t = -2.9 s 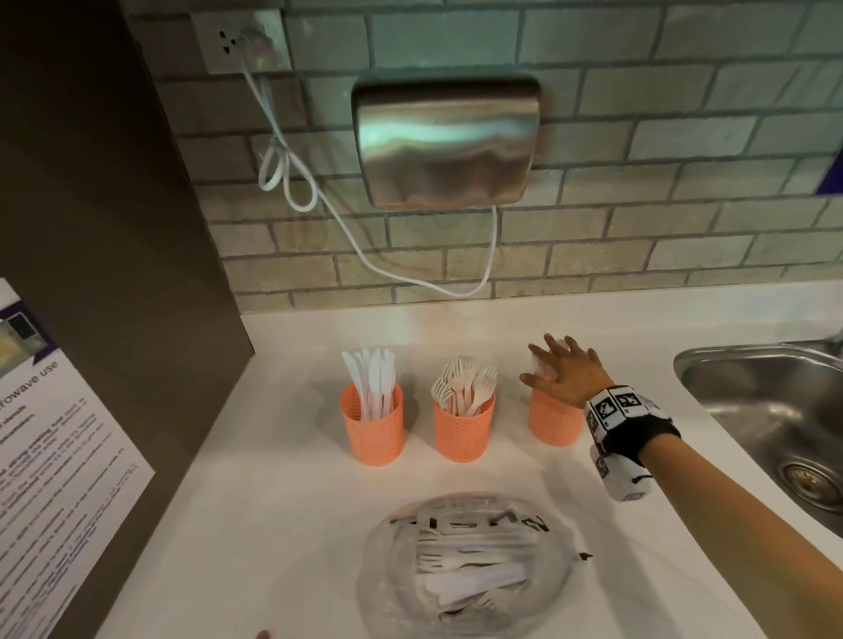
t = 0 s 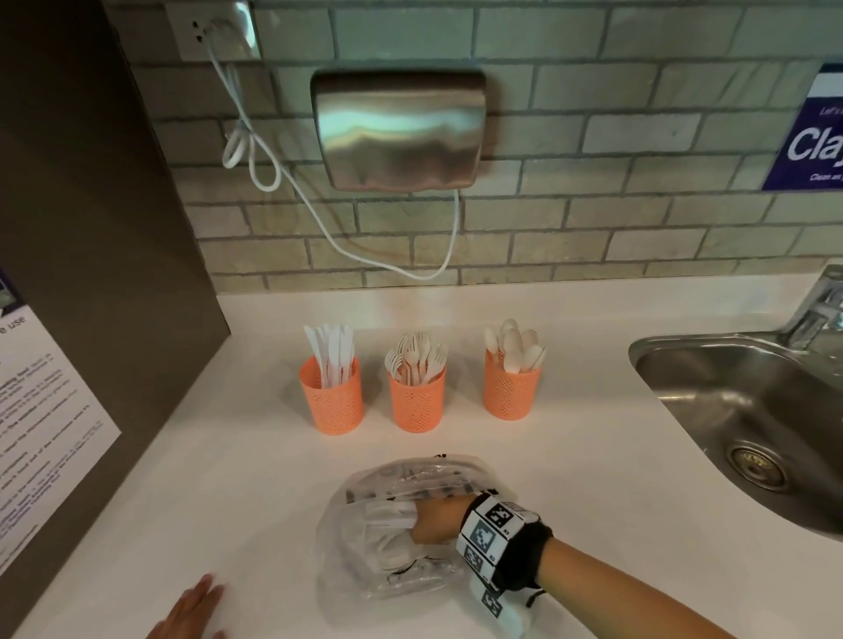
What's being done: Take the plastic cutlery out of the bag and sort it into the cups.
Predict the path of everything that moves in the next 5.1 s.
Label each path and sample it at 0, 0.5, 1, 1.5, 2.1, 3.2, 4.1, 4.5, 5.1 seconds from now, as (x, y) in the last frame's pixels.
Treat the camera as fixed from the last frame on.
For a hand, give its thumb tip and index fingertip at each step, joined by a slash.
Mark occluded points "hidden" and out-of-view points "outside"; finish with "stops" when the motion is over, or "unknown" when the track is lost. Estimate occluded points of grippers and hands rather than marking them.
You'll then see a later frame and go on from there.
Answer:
clear plastic bag: (402, 524) (402, 524) (393, 526) (405, 516) (405, 510) (383, 507) stops
bunch of mixed white plastic cutlery: (393, 524) (400, 532) (391, 525) (405, 529) (414, 506) (440, 437) (567, 496) (539, 543) (557, 514)
left hand: outside/(243, 599) (352, 514)/(347, 470) (317, 482)/(319, 479) (341, 483)/(331, 499) (324, 493)/(322, 482) (320, 475)/(330, 463) (338, 514)/(350, 507) outside (299, 587)/(309, 587)
right hand: (398, 538)/(410, 511) (399, 547)/(408, 517) (394, 524)/(402, 475) (386, 539)/(401, 492) (401, 517)/(396, 491) (396, 447)/(405, 430) (513, 494)/(528, 495) (493, 542)/(505, 556) (517, 515)/(531, 509)

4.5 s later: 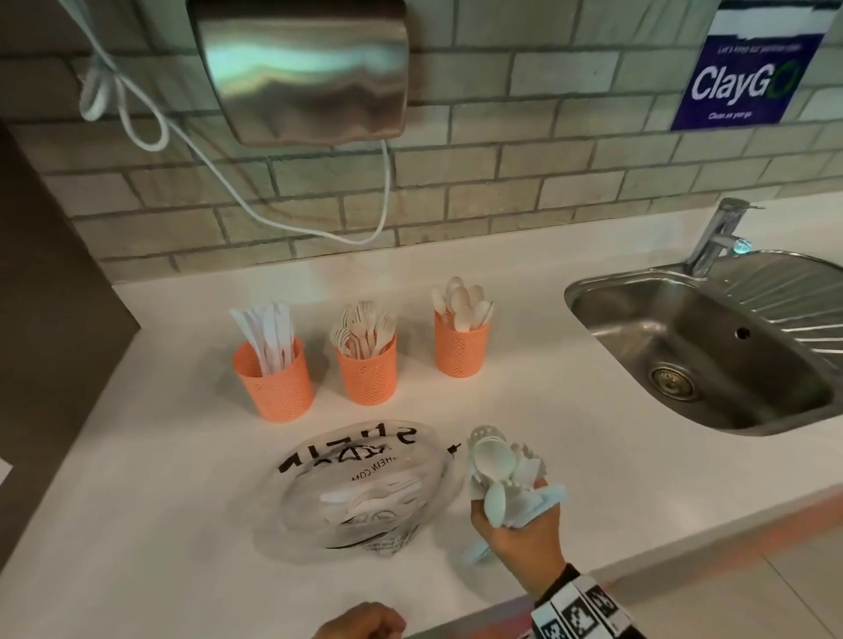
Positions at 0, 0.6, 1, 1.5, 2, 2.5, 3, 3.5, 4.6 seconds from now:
bunch of mixed white plastic cutlery: (507, 490) (521, 461) (459, 488) (541, 396) (497, 433) (463, 424) (437, 412) (429, 400) (414, 415)
left hand: (409, 637)/outside (272, 593)/(284, 589) (283, 611)/(298, 614) (412, 461)/(446, 467) (438, 444)/(475, 442) (448, 483)/(479, 487) (429, 441)/(423, 441) (419, 397)/(390, 383) (411, 373)/(386, 350)
right hand: (468, 502)/(481, 513) (487, 471)/(501, 463) (449, 515)/(452, 474) (487, 397)/(497, 403) (432, 452)/(443, 419) (422, 439)/(435, 451) (426, 448)/(437, 424) (430, 429)/(450, 394) (412, 445)/(432, 419)

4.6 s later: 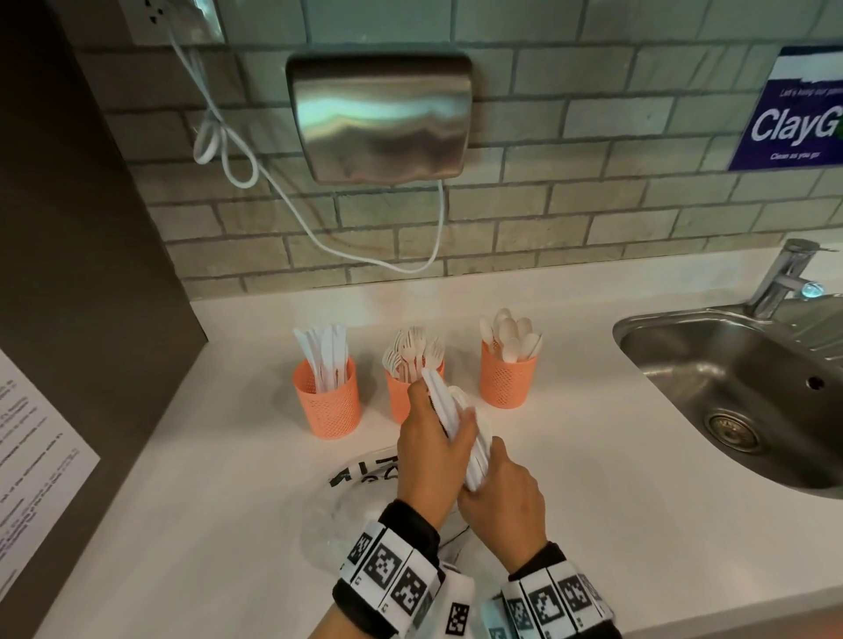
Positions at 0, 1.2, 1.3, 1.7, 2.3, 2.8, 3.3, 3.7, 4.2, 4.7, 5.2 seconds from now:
bunch of mixed white plastic cutlery: (464, 441) (469, 462) (468, 466) (465, 462) (461, 462) (505, 467) (482, 469) (487, 457) (495, 458) (497, 464) (497, 466)
bunch of white plastic knives: (440, 402) (446, 399) (446, 402) (415, 381) (417, 388) (326, 419) (387, 478) (406, 471) (422, 473) (412, 474) (428, 476)
left hand: (464, 400)/(441, 376) (466, 412)/(463, 402) (465, 420)/(458, 412) (440, 392)/(442, 397) (449, 397)/(442, 401) (309, 377)/(325, 375) (397, 420)/(403, 411) (451, 434)/(454, 431) (456, 428)/(465, 436) (421, 418)/(428, 429) (478, 455)/(469, 452)
right hand: (460, 472)/(480, 447) (471, 491)/(478, 466) (473, 495)/(481, 469) (479, 500)/(483, 472) (470, 502)/(471, 478) (480, 491)/(483, 476) (459, 476)/(452, 464) (460, 461)/(441, 446) (475, 461)/(440, 460) (478, 458)/(459, 450) (462, 471)/(445, 458)

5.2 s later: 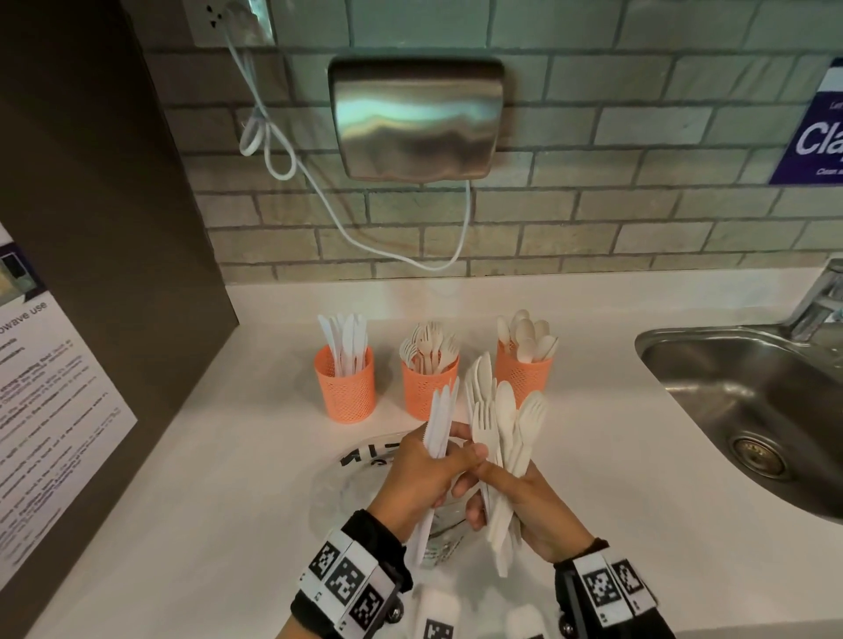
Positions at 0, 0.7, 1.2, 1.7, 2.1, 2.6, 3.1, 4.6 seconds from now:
bunch of mixed white plastic cutlery: (501, 455) (489, 441) (481, 441) (486, 452) (482, 454) (475, 455) (470, 458) (477, 462)
bunch of white plastic knives: (433, 458) (409, 467) (362, 393) (434, 407) (418, 399) (403, 400) (392, 401) (437, 400)
left hand: (482, 443)/(475, 440) (420, 416)/(422, 420) (403, 396)/(406, 404) (448, 417)/(441, 434) (443, 409)/(434, 424) (427, 401)/(426, 402) (426, 392)/(418, 388) (437, 410)/(425, 421)
right hand: (465, 455)/(451, 444) (483, 470)/(484, 467) (505, 459)/(500, 427) (482, 485)/(492, 445) (483, 512)/(492, 460) (479, 483)/(474, 456) (474, 490)/(471, 455) (494, 522)/(484, 441)

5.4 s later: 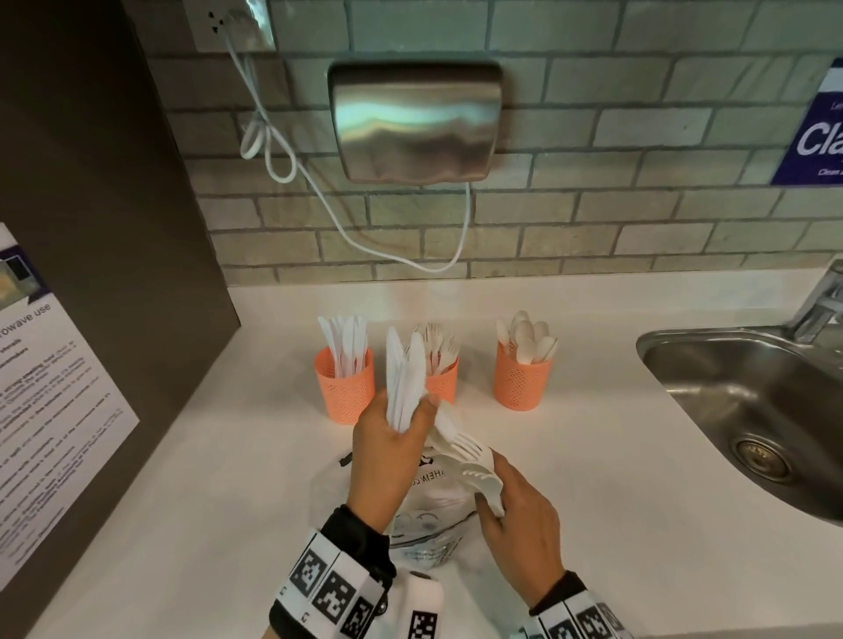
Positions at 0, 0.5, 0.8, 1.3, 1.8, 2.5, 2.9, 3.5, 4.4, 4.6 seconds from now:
bunch of mixed white plastic cutlery: (472, 464) (470, 467) (466, 469) (472, 475) (488, 477) (523, 441) (531, 411) (508, 402) (503, 399) (494, 405)
bunch of white plastic knives: (404, 389) (418, 389) (408, 382) (406, 359) (323, 380) (311, 368) (296, 274) (348, 342) stops
left hand: (432, 393)/(428, 396) (432, 401)/(426, 390) (428, 385)/(418, 370) (435, 370)/(439, 374) (327, 337)/(331, 345) (325, 312)/(330, 338) (317, 253)/(316, 273) (354, 325)/(344, 301) (389, 307)/(391, 303) (473, 389)/(458, 398)
right hand: (476, 499)/(469, 447) (471, 499)/(462, 454) (464, 504)/(453, 460) (451, 499)/(452, 464) (467, 506)/(454, 493) (487, 432)/(511, 463) (491, 413)/(521, 442) (470, 411)/(492, 431) (466, 411)/(492, 437) (459, 410)/(470, 433)

